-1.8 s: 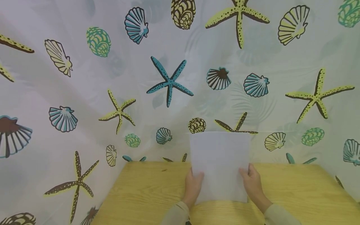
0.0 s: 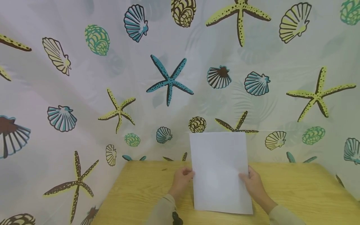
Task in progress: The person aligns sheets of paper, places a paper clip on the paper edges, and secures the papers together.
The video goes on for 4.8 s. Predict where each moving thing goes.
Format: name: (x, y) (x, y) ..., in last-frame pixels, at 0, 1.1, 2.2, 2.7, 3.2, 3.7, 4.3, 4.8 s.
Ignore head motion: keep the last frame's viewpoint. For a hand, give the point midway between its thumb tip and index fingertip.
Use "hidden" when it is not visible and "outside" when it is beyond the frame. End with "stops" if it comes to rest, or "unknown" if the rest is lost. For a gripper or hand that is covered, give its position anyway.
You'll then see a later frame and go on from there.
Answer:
left hand: (195, 169) (176, 171) (170, 178) (169, 174) stops

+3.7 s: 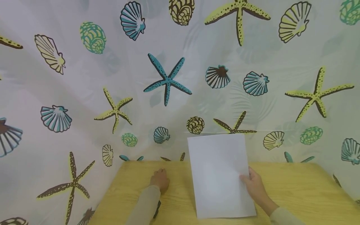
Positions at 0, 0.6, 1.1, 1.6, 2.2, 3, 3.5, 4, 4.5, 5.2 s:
left hand: (168, 171) (168, 173) (168, 173) (169, 174) (169, 174) (170, 176) (170, 176) (172, 178) (171, 179) (172, 182)

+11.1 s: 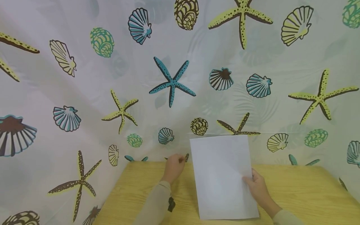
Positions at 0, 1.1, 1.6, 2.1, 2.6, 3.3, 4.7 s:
small paper clip: (185, 159) (188, 146) (187, 141) (188, 139) (191, 139) (193, 140) (194, 141)
left hand: (186, 158) (190, 144) (189, 140) (189, 138) (192, 138) (193, 141) (194, 142)

